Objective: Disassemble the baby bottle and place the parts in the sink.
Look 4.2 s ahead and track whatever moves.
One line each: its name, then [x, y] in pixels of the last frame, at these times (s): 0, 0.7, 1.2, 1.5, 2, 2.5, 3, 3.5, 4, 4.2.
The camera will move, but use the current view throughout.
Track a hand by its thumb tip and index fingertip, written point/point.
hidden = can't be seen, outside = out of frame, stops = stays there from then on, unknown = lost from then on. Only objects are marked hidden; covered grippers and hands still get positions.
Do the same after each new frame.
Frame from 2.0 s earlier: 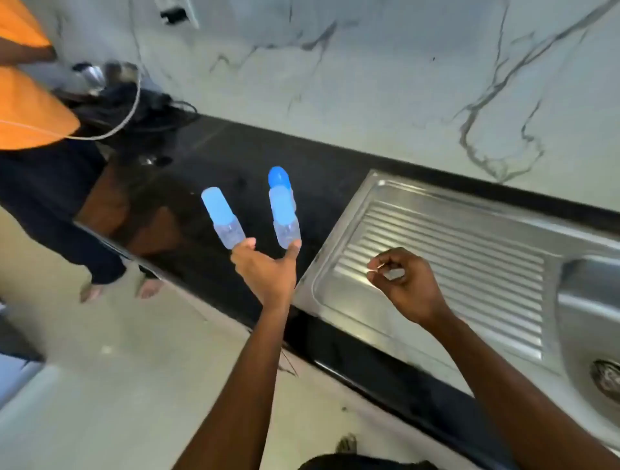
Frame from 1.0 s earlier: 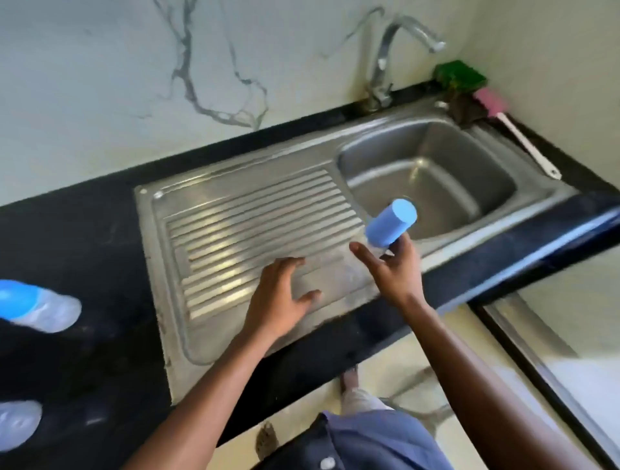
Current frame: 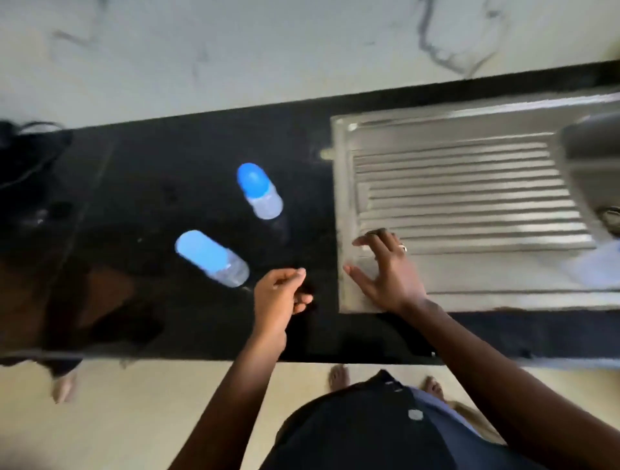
small clear baby bottle with printed pattern: [265, 203] [265, 203] [265, 203] [265, 203] [265, 203] [282, 199] [498, 274] outside outside outside
clear baby bottle with light blue top: [213, 259] [397, 219] outside [575, 260] [594, 257] stops
bright blue domed cap: [253, 180] [253, 180] [253, 180] [253, 180] [253, 180] [274, 178] [590, 280] outside outside outside
left hand: [304, 273]/[298, 275] [415, 245]/[412, 230] [474, 286]/[476, 261] [469, 286]/[471, 253] [374, 250]/[347, 235] [298, 202]/[267, 182] [533, 316]/[527, 242] outside outside outside
right hand: [347, 268]/[356, 246] [377, 266]/[397, 220] [544, 260]/[587, 257] [519, 278]/[565, 264] [451, 287]/[479, 280] [354, 260]/[367, 241] [580, 271]/[563, 262] outside outside outside

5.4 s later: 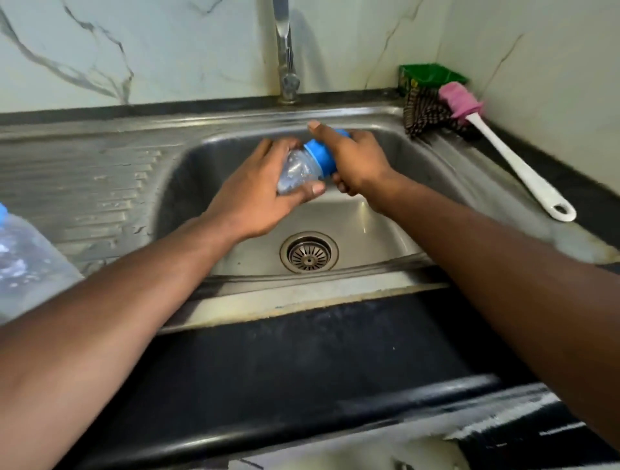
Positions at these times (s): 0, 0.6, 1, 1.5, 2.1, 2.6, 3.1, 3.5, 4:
small clear baby bottle with printed pattern: [297, 172] [304, 172] [296, 162] [284, 170] [297, 173] [257, 198] [300, 167] [254, 193] [285, 176]
bright blue domed cap: [325, 153] [329, 148] [322, 144] [319, 139] [321, 163] [300, 155] [317, 158] [289, 157] [301, 175]
left hand: [322, 184]/[302, 143] [324, 182]/[302, 142] [326, 170]/[297, 125] [316, 154]/[308, 159] [334, 184]/[311, 159] [297, 187]/[292, 188] [315, 177]/[307, 128] [297, 200]/[289, 180] [295, 197]/[289, 163]
right hand: [314, 118]/[323, 141] [313, 111]/[319, 149] [307, 119]/[313, 143] [313, 143]/[308, 133] [303, 135]/[317, 173] [291, 163]/[277, 137] [313, 127]/[314, 155] [272, 140]/[282, 155] [288, 134]/[307, 194]

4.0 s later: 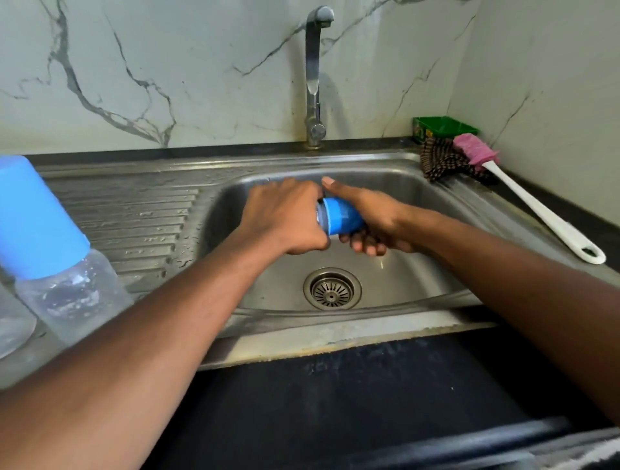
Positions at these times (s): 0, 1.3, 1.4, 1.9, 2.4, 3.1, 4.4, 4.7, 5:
small clear baby bottle with printed pattern: [319, 216] [316, 190] [320, 195] [306, 209] [324, 210] [348, 282] stops
bright blue domed cap: [343, 216] [313, 265] stops
bright blue screw ring: hidden [317, 154] [315, 159] [301, 167] [290, 175] [310, 218] [326, 195] [333, 190] [329, 201]
clear silicone nipple: hidden [306, 132] [296, 139] [266, 177] [280, 185] [298, 195] [336, 181] stops
left hand: [329, 235]/[323, 204] [322, 145]/[333, 182] [331, 142]/[333, 171] [310, 155]/[307, 177] [275, 140]/[299, 164] [320, 187]/[311, 215] [324, 177]/[337, 185] [324, 173]/[339, 180] [328, 189]/[335, 192]
right hand: [326, 179]/[339, 233] [293, 231]/[294, 211] [313, 227]/[303, 222] [299, 235]/[309, 209] [300, 199]/[308, 193] [345, 285]/[334, 256] [330, 184]/[326, 176] [340, 173]/[330, 174] [337, 188]/[331, 187]

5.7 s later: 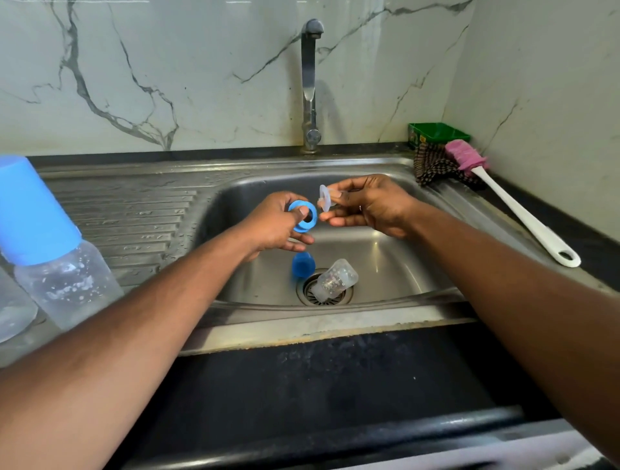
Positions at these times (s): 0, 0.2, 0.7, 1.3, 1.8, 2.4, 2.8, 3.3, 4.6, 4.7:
clear baby bottle with light blue top: [70, 284] [70, 284] [70, 284] [95, 283] [232, 219] [295, 201] [282, 208] [268, 216] [225, 256] [221, 253]
bright blue screw ring: [302, 216] [292, 259] [273, 300] stops
clear silicone nipple: [326, 198] [345, 270] hidden hidden hidden [333, 291] stops
light blue cylindrical cap: [34, 211] [34, 211] [34, 211] [74, 193] [233, 153] [327, 158] [318, 194] [313, 192] [314, 210] [332, 211]
left hand: [305, 209]/[310, 208] [298, 263]/[294, 254] [296, 238]/[297, 212] outside [188, 150]/[163, 133] [321, 215]/[298, 159] [298, 223]/[293, 179] [304, 209]/[292, 203] [276, 249]/[269, 252] [273, 244]/[264, 248]
right hand: [333, 199]/[324, 196] [350, 261]/[343, 258] [306, 247]/[293, 217] outside/[46, 223] [199, 196]/[229, 170] [299, 183]/[309, 181] [321, 144]/[323, 185] [310, 184]/[312, 185] [317, 239]/[306, 209] [339, 242]/[324, 209]

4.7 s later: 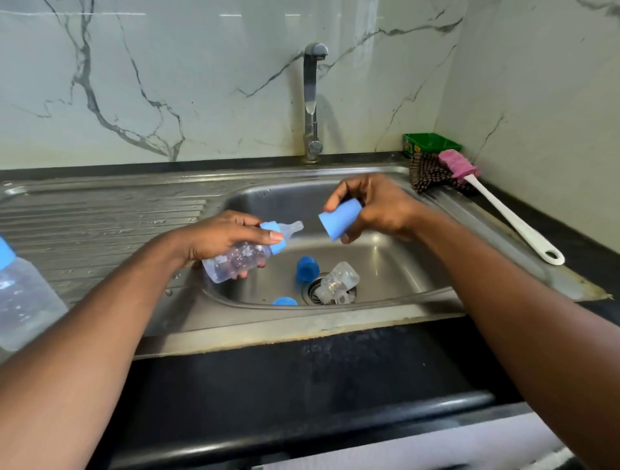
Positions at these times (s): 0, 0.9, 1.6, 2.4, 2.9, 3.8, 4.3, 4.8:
clear baby bottle with light blue top: [235, 260] [310, 231] [301, 227] [299, 233] [289, 236] [310, 248] [329, 295] hidden
light blue cylindrical cap: [341, 219] [362, 299] stops
light blue screw ring: [273, 237] [290, 197] [272, 194] [275, 200] [259, 203] [260, 206] [273, 246] [310, 208]
clear silicone nipple: [291, 229] [278, 180] [247, 175] hidden hidden [235, 190] [265, 221] [277, 220]
left hand: [288, 250]/[277, 254] [306, 212]/[298, 203] [291, 159]/[287, 181] [257, 155]/[284, 192] [240, 156]/[274, 196] [245, 160]/[274, 209] [297, 221]/[275, 238] [306, 193]/[303, 206]
right hand: [346, 247]/[332, 217] [302, 237]/[290, 224] [281, 224]/[280, 240] [276, 237]/[278, 236] [278, 249]/[275, 241] [285, 231]/[302, 246] [319, 295]/[320, 271] [293, 227]/[296, 205]

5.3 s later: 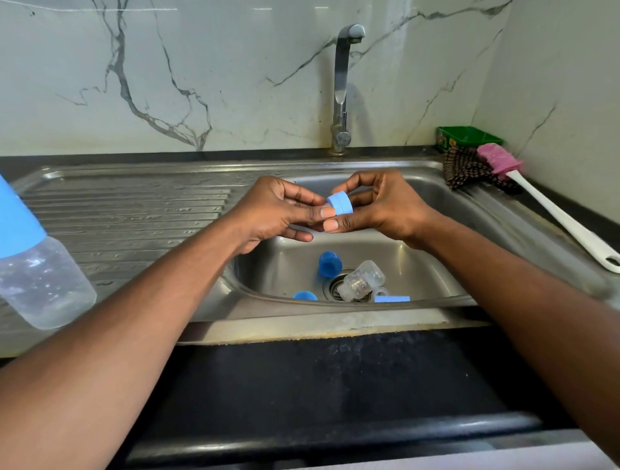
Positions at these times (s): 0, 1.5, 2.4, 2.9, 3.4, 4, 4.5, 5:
clear baby bottle with light blue top: [27, 257] [27, 257] [27, 257] [50, 240] [308, 176] [343, 204] [337, 206] [329, 206]
light blue screw ring: [340, 204] [332, 278] stops
left hand: [331, 216]/[329, 206] [299, 253]/[305, 230] [139, 218]/[116, 128] [84, 250]/[45, 242] [297, 194]/[302, 155] [341, 225]/[342, 183] [342, 225]/[338, 204] [352, 225]/[330, 203]
right hand: [331, 232]/[334, 204] [340, 255]/[332, 227] [219, 241]/[212, 204] [136, 282]/[123, 219] [379, 162]/[375, 157] [367, 163]/[363, 203] [352, 173]/[361, 196] [355, 166]/[350, 210]

